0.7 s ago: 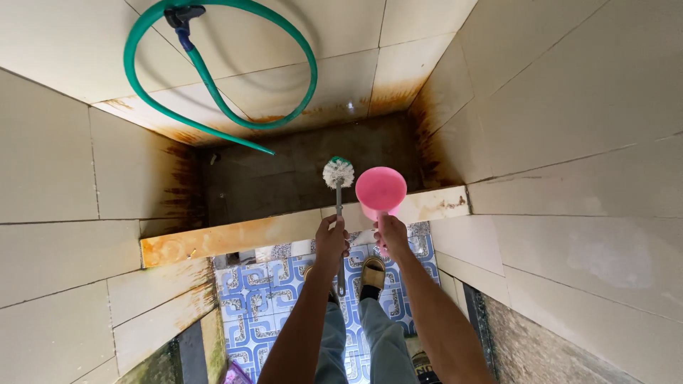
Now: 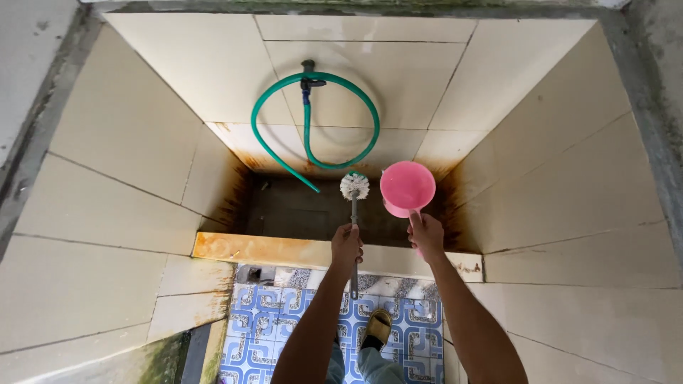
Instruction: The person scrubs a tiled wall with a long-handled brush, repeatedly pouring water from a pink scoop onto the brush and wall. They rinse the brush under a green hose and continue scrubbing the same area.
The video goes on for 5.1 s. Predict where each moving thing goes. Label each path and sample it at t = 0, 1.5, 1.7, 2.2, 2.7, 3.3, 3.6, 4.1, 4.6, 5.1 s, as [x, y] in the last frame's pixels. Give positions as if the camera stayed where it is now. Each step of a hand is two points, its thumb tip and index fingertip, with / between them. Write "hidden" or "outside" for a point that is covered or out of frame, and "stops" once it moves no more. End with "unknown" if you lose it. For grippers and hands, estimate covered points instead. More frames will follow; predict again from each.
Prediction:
long-handled scrub brush: [354, 213] [218, 203] [211, 190] [206, 172] [202, 169] [199, 168] [204, 171] [201, 176] [210, 165] [199, 161]
pink plastic water scoop: [408, 191] [255, 197] [218, 173] [181, 82] [200, 97] [196, 99] [206, 101] [213, 86] [213, 102] [210, 119]
left hand: [355, 226]/[356, 227] [224, 214]/[225, 213] [211, 202]/[214, 200] [205, 182]/[208, 182] [202, 179]/[207, 179] [198, 178]/[203, 178] [204, 181]/[208, 182] [202, 184]/[206, 186] [206, 174]/[214, 174] [197, 170]/[203, 170]
right hand: [411, 213]/[409, 226] [263, 209]/[265, 218] [227, 181]/[225, 188] [190, 98]/[191, 107] [209, 113]/[209, 118] [206, 108]/[204, 113] [212, 112]/[211, 115] [221, 88]/[223, 93] [220, 109]/[218, 113] [221, 116]/[217, 121]

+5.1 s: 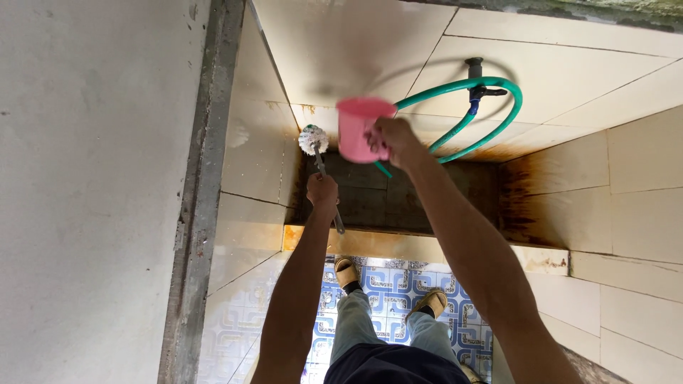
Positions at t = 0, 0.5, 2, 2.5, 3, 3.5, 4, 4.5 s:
long-handled scrub brush: [321, 166] [327, 170] [421, 253] [458, 267] [457, 268] [468, 265] [451, 255] [406, 241]
pink plastic water scoop: [364, 129] [380, 99] [472, 239] [506, 258] [505, 258] [508, 258] stops
left hand: [323, 178]/[323, 174] [332, 183]/[330, 180] [424, 264]/[419, 262] [458, 280]/[454, 280] [458, 282]/[458, 284] [468, 281]/[468, 281] [452, 271]/[451, 267] [408, 255]/[408, 249]
right hand: [378, 127]/[371, 132] [390, 110]/[386, 114] [475, 263]/[471, 275] [498, 283]/[493, 292] [494, 278]/[487, 283] [507, 288]/[503, 290] [458, 284]/[454, 281] [413, 270]/[408, 261]

